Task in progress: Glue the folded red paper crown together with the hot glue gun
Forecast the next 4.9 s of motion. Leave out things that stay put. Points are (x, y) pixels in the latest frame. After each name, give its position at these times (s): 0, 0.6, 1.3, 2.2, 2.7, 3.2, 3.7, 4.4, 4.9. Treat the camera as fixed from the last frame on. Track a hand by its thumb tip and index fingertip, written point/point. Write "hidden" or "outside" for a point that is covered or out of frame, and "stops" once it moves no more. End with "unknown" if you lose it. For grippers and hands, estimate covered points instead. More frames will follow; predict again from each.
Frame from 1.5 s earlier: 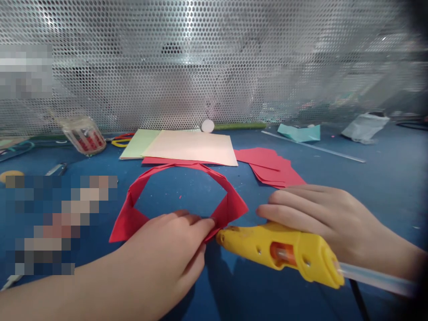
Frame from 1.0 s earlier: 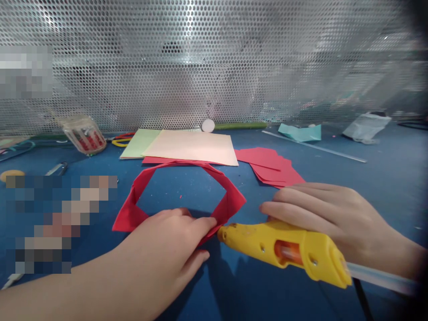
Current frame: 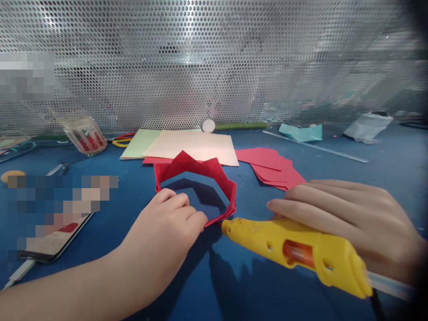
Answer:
red paper crown: (195, 187) (193, 193) (195, 198) (192, 197) (191, 193) (193, 192) stops
yellow hot glue gun: (298, 250) (287, 238) (287, 238) (290, 239) (289, 206) (277, 209) (272, 207) (273, 211) (286, 240)
left hand: (197, 219)/(200, 229) (190, 221)/(191, 236) (187, 224)/(215, 194) (182, 224)/(219, 176) (208, 230)/(218, 176) (202, 227)/(229, 184) (205, 226)/(228, 187) (203, 225)/(223, 196) (196, 230)/(223, 228)
right hand: (296, 215)/(274, 213) (290, 207)/(278, 214) (287, 209)/(282, 216) (290, 214)/(285, 217) (279, 203)/(275, 199) (274, 204)/(270, 202) (277, 207)/(261, 200) (276, 206)/(262, 202) (286, 214)/(275, 215)

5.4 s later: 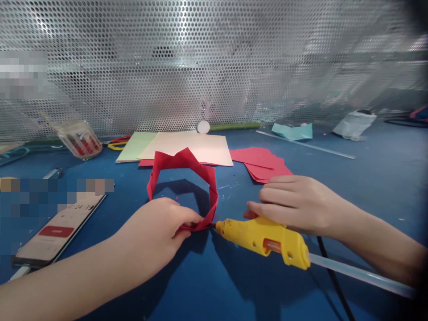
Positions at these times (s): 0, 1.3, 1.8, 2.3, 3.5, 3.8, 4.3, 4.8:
yellow hot glue gun: (265, 239) (264, 239) (266, 237) (256, 226) (245, 211) (247, 209) (245, 207) (251, 195)
left hand: (182, 227)/(202, 229) (188, 226)/(202, 227) (189, 218)/(200, 222) (188, 215)/(203, 220) (182, 213)/(200, 220) (182, 213)/(199, 218) (182, 214)/(198, 221) (183, 215)/(199, 222)
right hand: (254, 208)/(255, 212) (248, 211)/(244, 210) (256, 212)/(250, 209) (250, 212)/(247, 212) (239, 204)/(239, 211) (238, 205)/(238, 209) (239, 207)/(243, 211) (245, 204)/(251, 202)

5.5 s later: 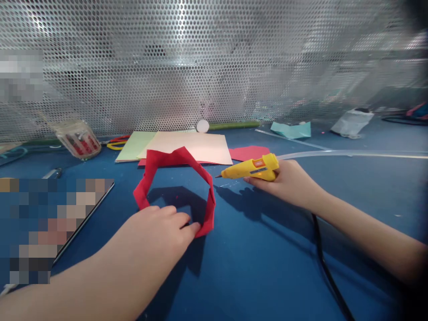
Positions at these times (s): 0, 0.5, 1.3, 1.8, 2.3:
red paper crown: (176, 190) (189, 223) (178, 224) (176, 228) (171, 236)
left hand: (162, 237)/(196, 232) (188, 266)/(210, 243) (194, 273)/(211, 249) (192, 282)/(212, 256) (197, 279)/(214, 245)

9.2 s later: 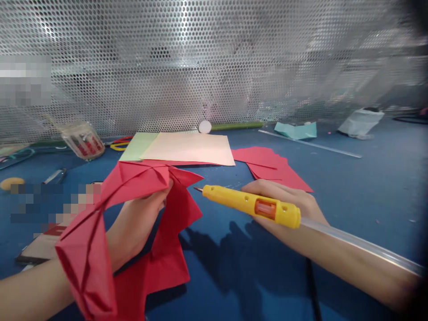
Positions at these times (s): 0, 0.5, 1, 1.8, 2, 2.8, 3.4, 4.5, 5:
red paper crown: (128, 236) (118, 245) (113, 250) (103, 260) (121, 248) (174, 213) (202, 186) (189, 207) (167, 198)
yellow hot glue gun: (253, 205) (245, 179) (246, 176) (247, 176) (247, 174) (253, 175) (254, 172) (266, 164) (275, 161)
left hand: (182, 177)/(174, 191) (179, 184)/(165, 198) unknown
right hand: (251, 205)/(242, 202) (240, 186)/(247, 192) (241, 185)/(249, 188) (242, 184)/(253, 192) (242, 184)/(254, 190) (242, 184)/(252, 188) (246, 183)/(252, 187) (247, 174)/(262, 193) (250, 172)/(248, 179)

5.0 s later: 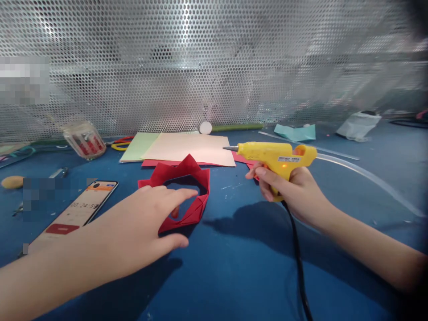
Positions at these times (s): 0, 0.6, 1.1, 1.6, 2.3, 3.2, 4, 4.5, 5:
red paper crown: (177, 193) (185, 198) (178, 197) (188, 201) (181, 200) (184, 198) (196, 200) (197, 198) (193, 200)
yellow hot glue gun: (278, 159) (258, 207) (244, 223) (252, 246) (266, 254) (270, 259) (266, 256) (266, 257) (268, 260)
left hand: (189, 232)/(195, 195) (188, 215)/(196, 220) (173, 228)/(194, 227) (170, 236)/(196, 228) (175, 232)/(188, 239) (155, 223)/(160, 237) (166, 221)/(195, 215) (179, 232)/(200, 194) (190, 217)/(209, 226)
right hand: (254, 169)/(252, 176) (238, 219)/(238, 214) (228, 232)/(236, 227) (241, 223)/(245, 231) (253, 217)/(242, 221) (252, 221)/(247, 227) (252, 218)/(254, 228) (253, 220)/(252, 229) (252, 222)/(251, 231)

